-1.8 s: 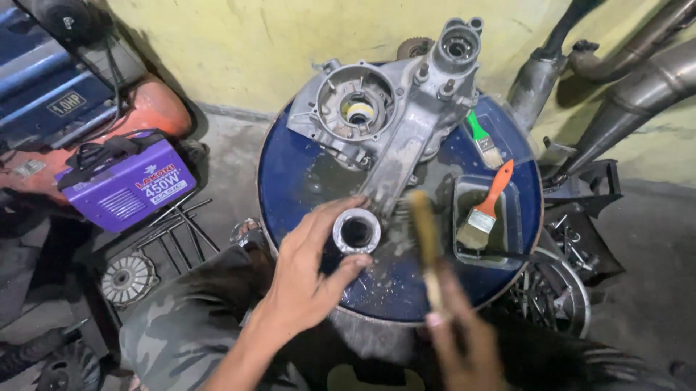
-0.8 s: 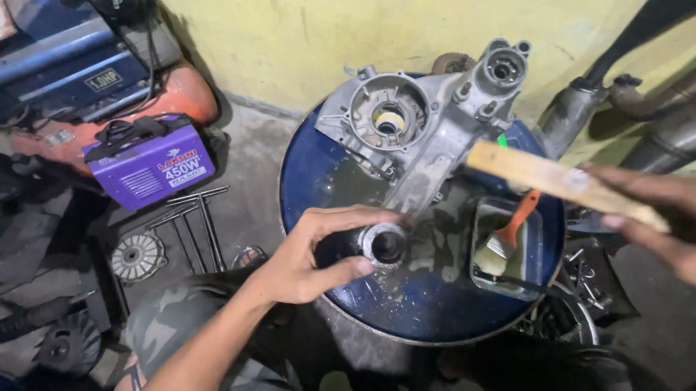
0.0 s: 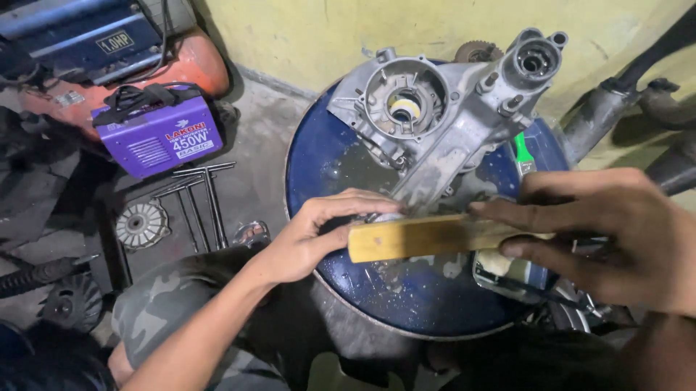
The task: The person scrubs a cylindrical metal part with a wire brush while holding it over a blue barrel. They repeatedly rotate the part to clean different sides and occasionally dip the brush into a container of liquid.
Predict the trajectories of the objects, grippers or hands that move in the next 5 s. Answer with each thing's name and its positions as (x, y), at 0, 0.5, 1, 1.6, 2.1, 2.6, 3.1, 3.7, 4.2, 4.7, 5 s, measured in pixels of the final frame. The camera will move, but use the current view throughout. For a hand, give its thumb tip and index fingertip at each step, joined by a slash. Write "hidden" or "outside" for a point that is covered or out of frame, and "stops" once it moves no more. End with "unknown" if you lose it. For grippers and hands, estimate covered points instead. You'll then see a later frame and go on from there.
gray metal engine casing with cylindrical end: (448, 141) (448, 150) (444, 152) (444, 154) (443, 148) (441, 150) (438, 154) (437, 150) (460, 153) (468, 152) (466, 156)
wooden-handled wire brush: (457, 235) (436, 274) (442, 283) (507, 272) (484, 217) (469, 271) (399, 262) (405, 263) (463, 240) (441, 248) (434, 233)
left hand: (363, 229)/(396, 208) (348, 235)/(397, 209) (330, 227)/(404, 209) (328, 224)/(398, 206) (367, 261)/(375, 207) (364, 231)/(346, 235) (341, 210)/(361, 218) (348, 213)/(352, 239) (398, 271)/(393, 201) (417, 253)/(399, 210) (398, 247)/(382, 205)
right hand: (514, 256)/(477, 207) (490, 302)/(461, 268) (496, 305)/(457, 271) (551, 297)/(537, 267) (511, 253)/(495, 236) (502, 294)/(468, 261) (459, 289)/(414, 264) (459, 293)/(429, 262) (496, 293)/(489, 283) (445, 276)/(453, 242) (433, 278)/(443, 232)

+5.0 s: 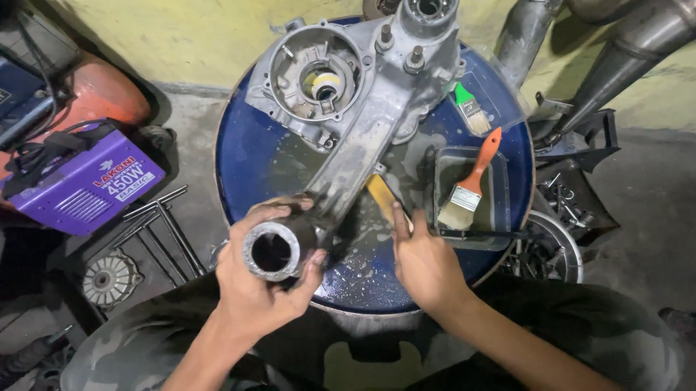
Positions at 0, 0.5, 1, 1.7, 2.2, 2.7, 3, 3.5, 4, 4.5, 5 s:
gray metal engine casing with cylindrical end: (365, 128) (347, 147) (327, 152) (313, 139) (302, 137) (280, 141) (275, 143) (288, 141) (299, 135) (308, 140) (298, 125)
wooden-handled wire brush: (389, 206) (372, 225) (372, 228) (304, 180) (297, 184) (291, 198) (305, 190) (319, 188) (368, 191) (316, 162) (256, 154)
left hand: (321, 252)/(286, 212) (253, 245)/(209, 208) (197, 240)/(207, 173) (175, 237)/(212, 188) (155, 237)/(190, 161) (112, 237)/(187, 166) (110, 240)/(184, 167) (114, 240)/(188, 167) (117, 236)/(195, 173) (124, 238)/(201, 186) (208, 220)/(195, 190)
right hand: (401, 252)/(397, 203) (404, 266)/(382, 220) (427, 221)/(393, 213) (341, 166)/(300, 165) (330, 175)/(280, 176) (331, 185)/(283, 185) (347, 169)/(304, 175) (349, 181)/(315, 178) (407, 186)/(387, 165) (289, 132)/(289, 127) (191, 53)/(205, 74)

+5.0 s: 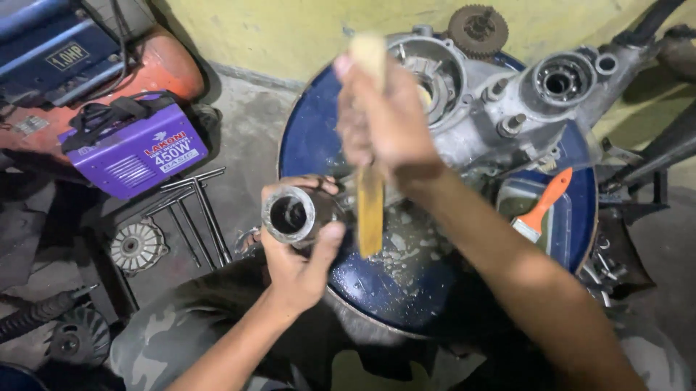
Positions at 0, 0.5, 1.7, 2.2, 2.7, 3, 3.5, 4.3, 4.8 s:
gray metal engine casing with cylindrical end: (437, 146) (437, 145) (441, 148) (433, 146) (433, 143) (429, 147) (429, 152) (457, 141) (448, 144)
wooden-handled wire brush: (370, 163) (346, 158) (501, 219) (525, 208) (438, 192) (419, 192) (420, 192) (459, 194) (475, 192)
left hand: (332, 223)/(314, 190) (343, 216)/(317, 189) (366, 212)/(281, 193) (354, 219)/(306, 183) (299, 218)/(304, 184) (354, 205)/(321, 202) (347, 201)/(317, 189) (267, 190)/(316, 194) (355, 200)/(321, 189)
right hand: (339, 58)/(340, 79) (287, 73)/(293, 73) (480, 219)/(484, 210) (556, 206)/(560, 178) (479, 224)/(465, 213) (466, 247)/(437, 200) (467, 244)/(442, 195) (491, 229)/(469, 187) (519, 251)/(483, 184)

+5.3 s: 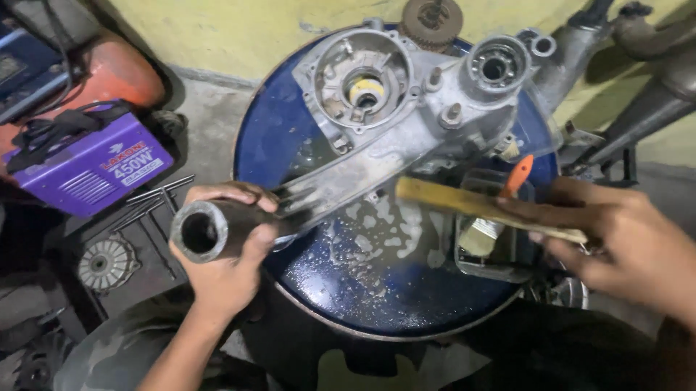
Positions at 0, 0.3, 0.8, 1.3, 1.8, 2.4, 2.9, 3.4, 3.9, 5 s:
gray metal engine casing with cylindrical end: (381, 150) (387, 151) (393, 153) (394, 152) (396, 154) (404, 149) (402, 150) (403, 148) (396, 152) (389, 154)
wooden-handled wire brush: (492, 210) (563, 216) (552, 210) (558, 209) (558, 146) (553, 141) (532, 166) (535, 156) (542, 160) (634, 133)
left hand: (269, 225)/(246, 203) (269, 216)/(246, 204) (266, 212)/(241, 201) (262, 210)/(239, 200) (261, 215)/(236, 201) (261, 213)/(239, 200) (259, 214)/(237, 202) (261, 216)/(235, 202) (244, 196)/(220, 190) (309, 244)/(238, 218)
right hand: (537, 239)/(519, 204) (600, 238)/(580, 204) (580, 236)/(556, 213) (600, 237)/(583, 203) (573, 197)/(571, 154) (546, 194)/(558, 139) (536, 195)/(538, 141) (527, 205)/(536, 155) (547, 217)/(550, 161) (598, 171)/(604, 153)

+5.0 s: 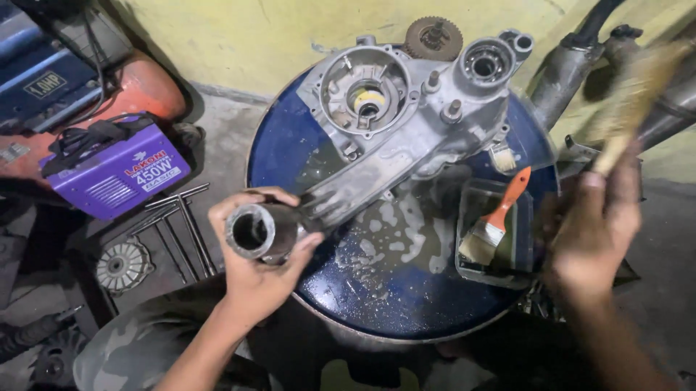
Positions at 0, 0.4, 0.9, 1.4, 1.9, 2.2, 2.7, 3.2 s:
wooden-handled wire brush: (614, 141) (410, 187) (334, 246) (309, 208) (304, 208) (326, 235) (454, 217) (586, 73)
left hand: (316, 234)/(255, 207) (223, 269)/(260, 209) (239, 268)/(251, 206) (253, 263)/(245, 211) (251, 263)/(244, 215) (256, 260)/(247, 213) (270, 247)/(263, 210) (266, 227)/(261, 230)
right hand: (583, 176)/(588, 160) (427, 239)/(418, 189) (364, 303)/(350, 250) (339, 278)/(319, 216) (335, 272)/(319, 213) (363, 295)/(342, 240) (485, 264)/(470, 209) (554, 105)/(555, 105)

